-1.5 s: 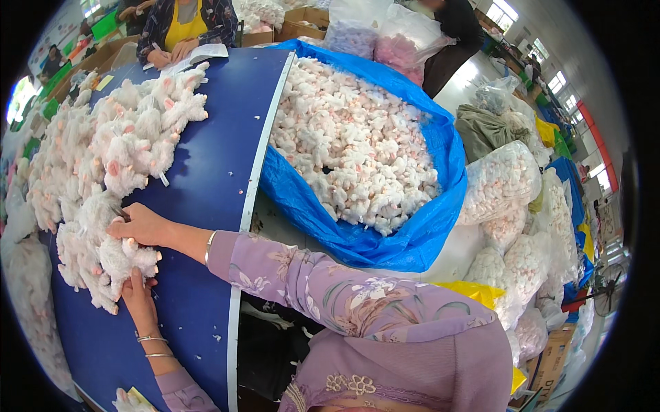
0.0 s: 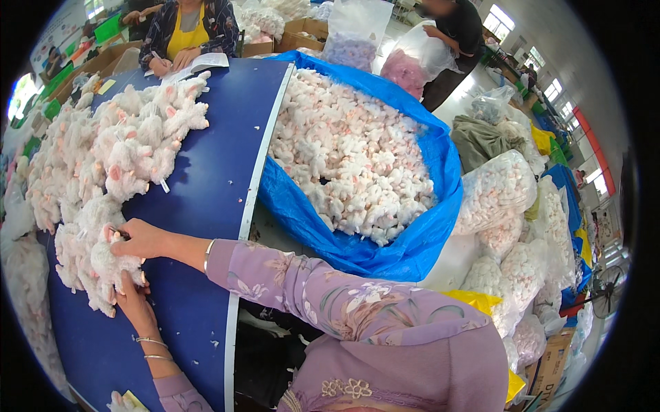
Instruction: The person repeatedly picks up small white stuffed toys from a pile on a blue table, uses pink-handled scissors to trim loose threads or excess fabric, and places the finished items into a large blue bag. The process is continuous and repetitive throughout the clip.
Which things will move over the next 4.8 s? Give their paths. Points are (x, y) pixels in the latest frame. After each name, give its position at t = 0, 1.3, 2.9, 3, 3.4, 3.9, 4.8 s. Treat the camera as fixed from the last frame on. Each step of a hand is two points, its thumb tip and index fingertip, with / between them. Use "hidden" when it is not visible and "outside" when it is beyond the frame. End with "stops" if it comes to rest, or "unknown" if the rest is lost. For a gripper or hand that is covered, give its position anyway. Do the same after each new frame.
white plush bunny toy: (117, 262) (115, 262) (115, 262) (115, 262) (116, 262) (116, 262) (160, 147)
left hand: (122, 272)/(132, 272) (132, 270)/(141, 272) (133, 271)/(142, 273) (133, 271)/(143, 274) stops
right hand: (118, 251)/(121, 248) (115, 251)/(120, 249) (118, 253)/(121, 250) (118, 252)/(121, 249) (118, 252)/(121, 249) (118, 251)/(123, 249) (164, 148)/(147, 153)

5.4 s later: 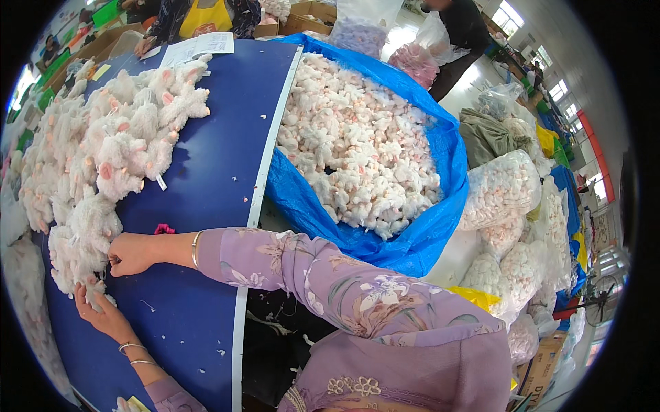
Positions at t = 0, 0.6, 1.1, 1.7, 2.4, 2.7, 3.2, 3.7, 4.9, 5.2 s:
white plush bunny toy: (89, 280) (88, 261) stops
left hand: (94, 292)/(82, 286) (98, 287)/(91, 280) (100, 285)/(94, 280) (100, 286)/(95, 280) (101, 286)/(96, 281) stops

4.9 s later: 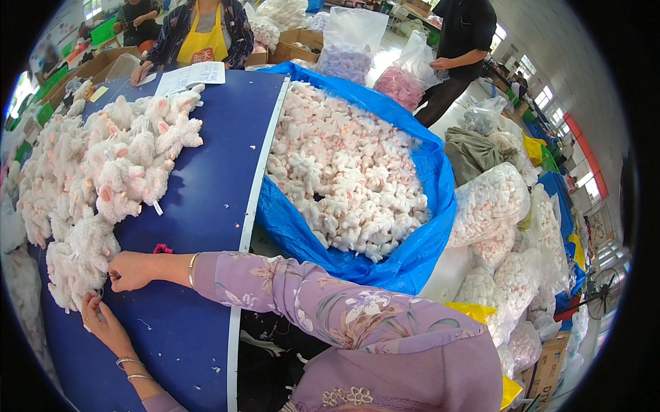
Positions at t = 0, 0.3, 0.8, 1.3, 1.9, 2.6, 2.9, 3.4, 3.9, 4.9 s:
white plush bunny toy: (87, 278) (87, 278) (87, 278) (86, 287) (116, 295) (135, 298) (128, 293) (120, 290) (125, 283) (135, 271)
thread scissors with pink cord: hidden hidden hidden hidden (120, 254) (127, 262) (126, 255) (123, 257) (124, 245) (138, 228)
right hand: (119, 289)/(123, 286) (120, 288)/(123, 285) (119, 289)/(123, 286) (117, 295)/(120, 292) (111, 263)/(118, 269) (119, 282)/(126, 280) (115, 274)/(116, 273) (116, 277)/(114, 272) (117, 259)/(120, 260) (127, 252)/(132, 250)

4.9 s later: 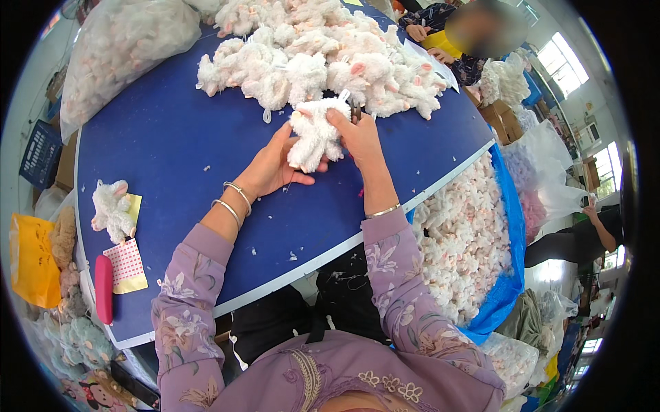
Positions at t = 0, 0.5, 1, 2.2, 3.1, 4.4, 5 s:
white plush bunny toy: (316, 131) (308, 134) (294, 115) hidden hidden hidden hidden
white plush bunny toy: (357, 78) (357, 78) (357, 78) (356, 80) (287, 144) (278, 133) (283, 127)
thread scissors with pink cord: (356, 113) (340, 116) (338, 133) (369, 100) (324, 140) hidden (325, 148)
left hand: (288, 123)/(319, 144) (305, 140)/(309, 141) (298, 129)/(298, 129) (284, 125)/(293, 126) (272, 126)/(278, 125) (259, 118)/(267, 120) (265, 119)/(270, 113)
right hand: (330, 114)/(328, 118) (322, 118)/(317, 121) (330, 111)/(322, 124) (352, 103)/(351, 106) (309, 141)/(312, 142) (303, 162)/(308, 157) (305, 152)/(305, 148)

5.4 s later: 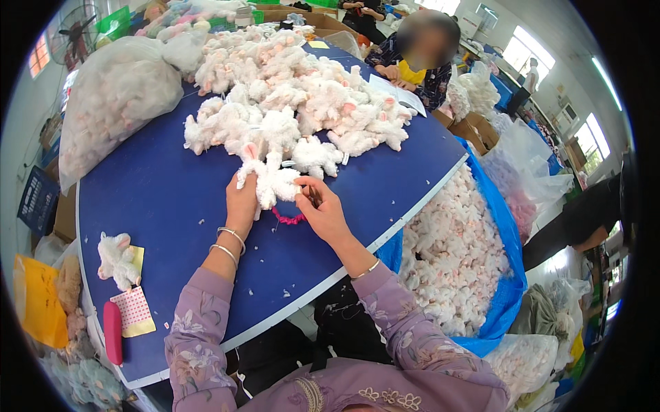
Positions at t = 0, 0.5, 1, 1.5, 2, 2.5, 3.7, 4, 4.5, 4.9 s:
thread scissors with pink cord: (312, 196) (314, 202) (310, 204) (316, 188) (336, 179) (314, 177) (292, 188) (292, 187) (293, 185) (315, 169)
left hand: (253, 173)/(258, 169) (259, 172)/(263, 168) (262, 174)/(266, 169) (258, 169)/(264, 163) (263, 173)/(267, 169) (270, 176)/(273, 169) stops
right hand: (296, 199)/(297, 187) (292, 204)/(295, 192) (290, 205)/(296, 197) (306, 187)/(305, 177) (315, 180)/(317, 181) (294, 179)/(295, 181) (289, 190)/(296, 194) (289, 187)/(299, 196) (290, 187)/(297, 193) (315, 171)/(307, 186)

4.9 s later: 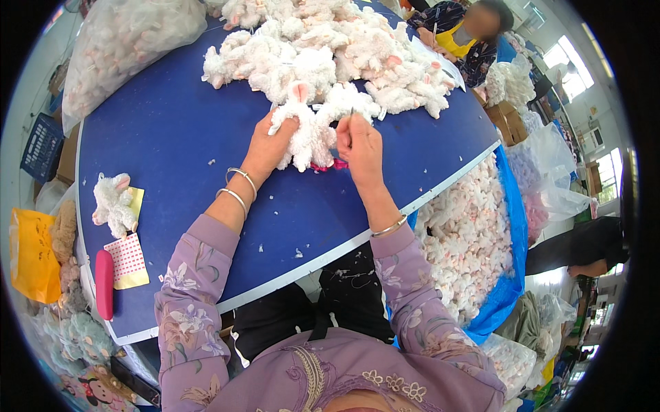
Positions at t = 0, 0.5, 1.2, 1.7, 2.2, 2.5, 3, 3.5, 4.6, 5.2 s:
white plush bunny toy: (350, 104) (350, 104) (350, 104) (310, 107) (315, 123) (318, 124) (318, 127) (308, 125) (312, 126) (322, 125)
thread scissors with pink cord: (351, 117) (381, 137) (384, 109) (328, 141) (353, 128) (345, 128) (348, 125) (334, 135) (325, 133) (355, 119)
left hand: (295, 121)/(298, 112) (295, 120)/(298, 113) (299, 114)/(308, 119) (303, 114)/(293, 99) (306, 130)/(299, 118) (309, 134)/(304, 124) (312, 128)/(303, 131) (299, 118)/(285, 131) (308, 126)/(289, 137) (316, 129)/(300, 137)
right hand: (351, 120)/(338, 136) (386, 109)/(374, 120) (370, 106)/(383, 90) (318, 142)/(321, 134) (335, 125)/(336, 122) (323, 131)/(329, 127) (331, 133)/(333, 138) (334, 123)/(329, 129) (323, 135)/(327, 139) (332, 124)/(333, 123)

